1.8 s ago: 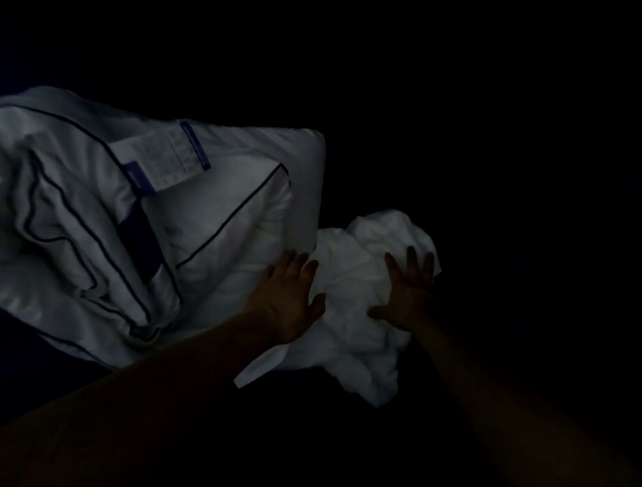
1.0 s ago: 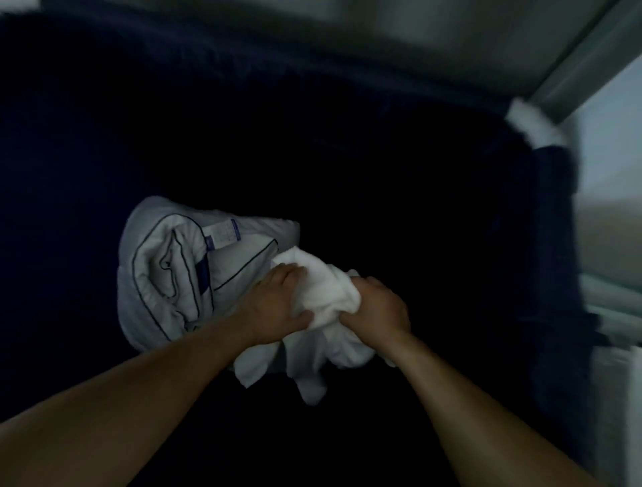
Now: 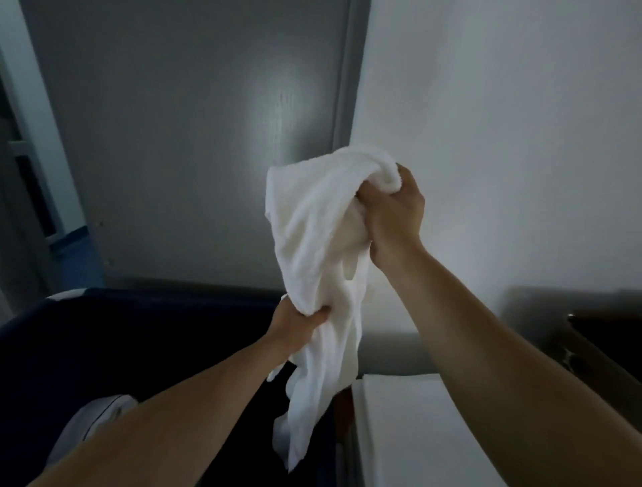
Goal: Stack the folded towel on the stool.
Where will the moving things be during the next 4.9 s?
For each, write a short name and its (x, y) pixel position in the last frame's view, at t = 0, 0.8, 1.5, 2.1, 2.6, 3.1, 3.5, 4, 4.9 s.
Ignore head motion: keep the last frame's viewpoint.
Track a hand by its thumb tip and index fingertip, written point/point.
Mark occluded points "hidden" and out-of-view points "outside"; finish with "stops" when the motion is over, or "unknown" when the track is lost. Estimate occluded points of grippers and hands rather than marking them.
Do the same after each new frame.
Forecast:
white towel: (323, 281) (575, 311) (529, 433) (555, 416) (532, 385) (573, 406) (570, 405) (547, 370) (553, 368)
left hand: (335, 310)/(320, 293) (515, 289)/(480, 267) (472, 313)/(480, 289) (445, 297)/(434, 290) (456, 194)/(450, 195) (556, 303)/(543, 287) (542, 295)/(526, 296) (453, 178)/(456, 189) (491, 179)/(485, 194)
right hand: (352, 180)/(368, 163) outside (506, 409)/(508, 368) (551, 307)/(578, 329) (570, 344)/(583, 357) (572, 271)/(559, 274) (567, 286)/(567, 285) (566, 321)/(578, 336) (560, 332)/(559, 330)

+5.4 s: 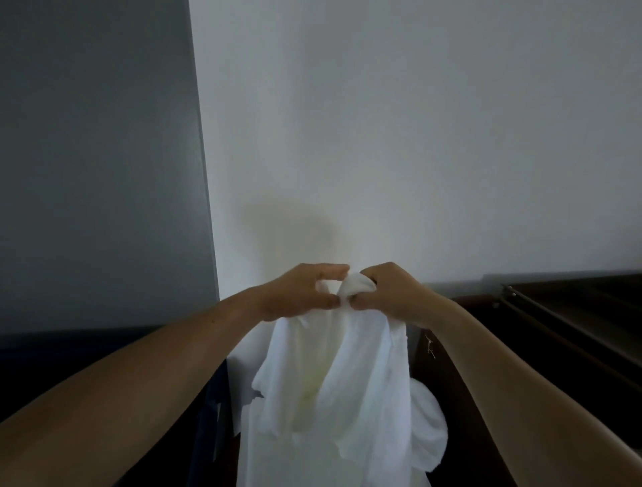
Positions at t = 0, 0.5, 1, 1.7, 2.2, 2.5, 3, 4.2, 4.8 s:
white towel: (349, 377) (338, 338) (344, 399) (340, 401) (350, 405) (346, 407) (329, 402) (324, 402) (322, 393)
left hand: (341, 304)/(349, 272) (275, 199)/(274, 207) (316, 299)/(303, 301) (333, 318)/(333, 318) (298, 309)/(315, 311) (296, 303)/(282, 323) (311, 306)/(319, 322) (308, 304)/(326, 304) (304, 294)/(317, 302)
right hand: (350, 303)/(361, 303) (405, 302)/(410, 313) (388, 303)/(368, 281) (379, 292)/(371, 292) (335, 331)/(343, 333) (333, 310)/(333, 312) (341, 293)/(338, 290) (315, 307)/(314, 316) (316, 305)/(322, 317)

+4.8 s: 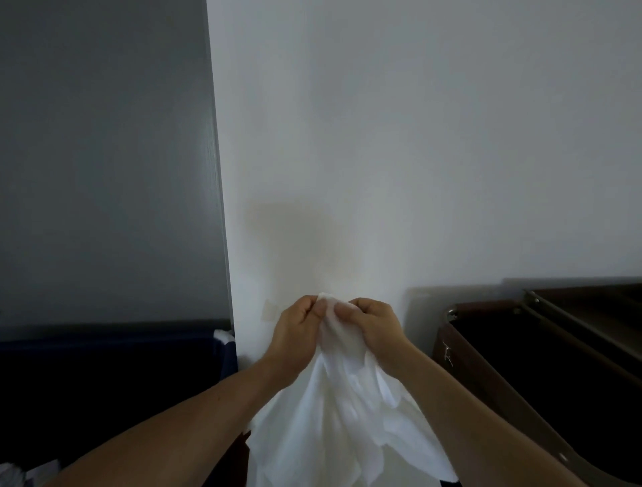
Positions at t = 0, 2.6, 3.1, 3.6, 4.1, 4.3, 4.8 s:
white towel: (339, 402) (267, 397) (273, 388) (288, 354) (307, 354) (311, 360) (310, 349)
left hand: (321, 298)/(334, 306) (175, 235)/(185, 243) (288, 238)/(287, 253) (235, 158)/(239, 176) (212, 161)/(214, 176) (211, 166)/(217, 180) (261, 133)/(267, 154)
right hand: (333, 309)/(339, 322) (432, 326)/(430, 325) (295, 277)/(297, 282) (345, 312)/(347, 315) (394, 338)/(395, 337) (394, 349)/(396, 348) (382, 352)/(370, 353)

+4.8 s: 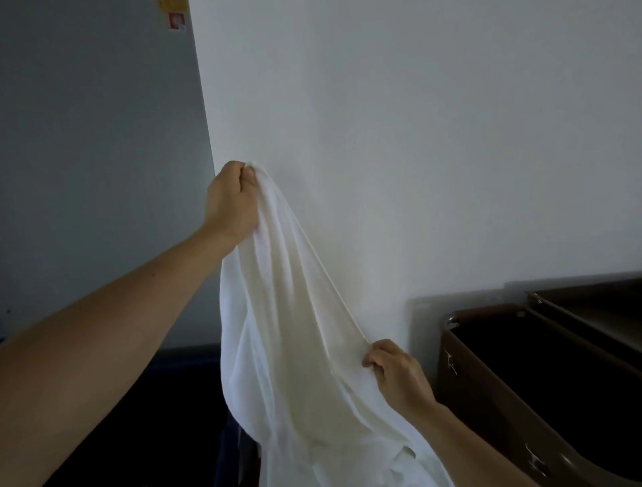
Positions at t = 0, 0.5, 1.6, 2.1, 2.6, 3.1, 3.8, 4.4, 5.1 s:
white towel: (301, 362) (295, 364) (291, 378) (288, 414) (281, 425) (295, 429) (327, 412) (325, 418) (311, 409)
left hand: (243, 168)/(249, 186) (257, 167)/(262, 183) (179, 224)/(181, 238) (279, 295)/(294, 281) (287, 315)/(304, 313) (298, 309)/(288, 326) (264, 300)/(253, 316) (255, 306)/(246, 321) (211, 312)/(206, 321)
right hand: (376, 363)/(365, 364) (343, 400)/(349, 398) (393, 343)/(389, 327) (305, 315)/(299, 316) (309, 313)/(300, 312) (354, 344)/(355, 344) (411, 333)/(407, 324) (404, 341)/(403, 339) (428, 327)/(428, 325)

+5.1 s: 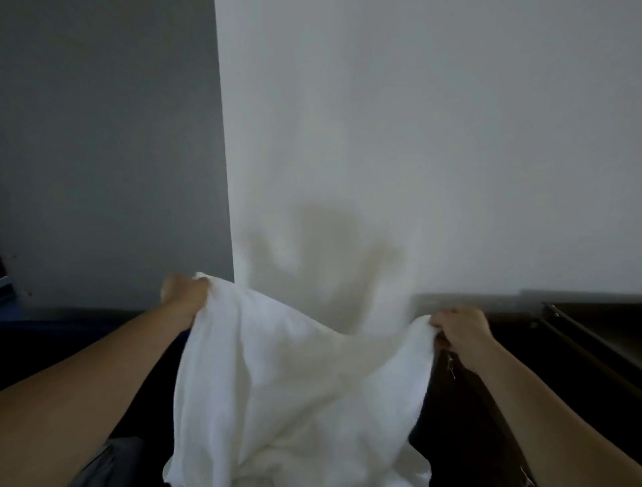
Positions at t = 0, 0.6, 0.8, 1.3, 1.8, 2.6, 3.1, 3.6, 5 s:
white towel: (296, 397) (325, 429) (326, 435) (306, 400) (282, 377) (278, 277) (321, 307) outside hidden
left hand: (204, 282)/(198, 291) (322, 319)/(321, 318) (320, 325)/(319, 318) (302, 282)/(295, 298) (243, 228)/(247, 233) (173, 126)/(179, 132) (141, 105)/(151, 110) outside unknown
right hand: (433, 327)/(432, 325) (338, 308)/(333, 312) (338, 312)/(334, 316) (356, 309)/(345, 287) (329, 361)/(326, 334) (385, 237)/(385, 230) (446, 139)/(474, 147) unknown

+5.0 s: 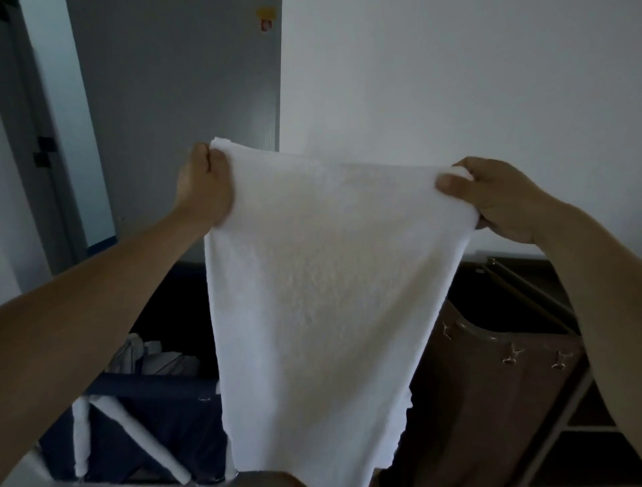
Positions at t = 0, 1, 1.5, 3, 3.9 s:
white towel: (326, 311) (339, 214) (351, 165) (333, 321) (336, 334)
left hand: (211, 150)/(215, 167) (265, 80)/(272, 89) (276, 78)/(281, 88) (270, 258)/(275, 267) (292, 300)/(289, 305)
right hand: (430, 175)/(435, 186) (413, 85)/(424, 88) (417, 90)/(428, 92) (385, 266)/(397, 271) (370, 300)/(379, 307)

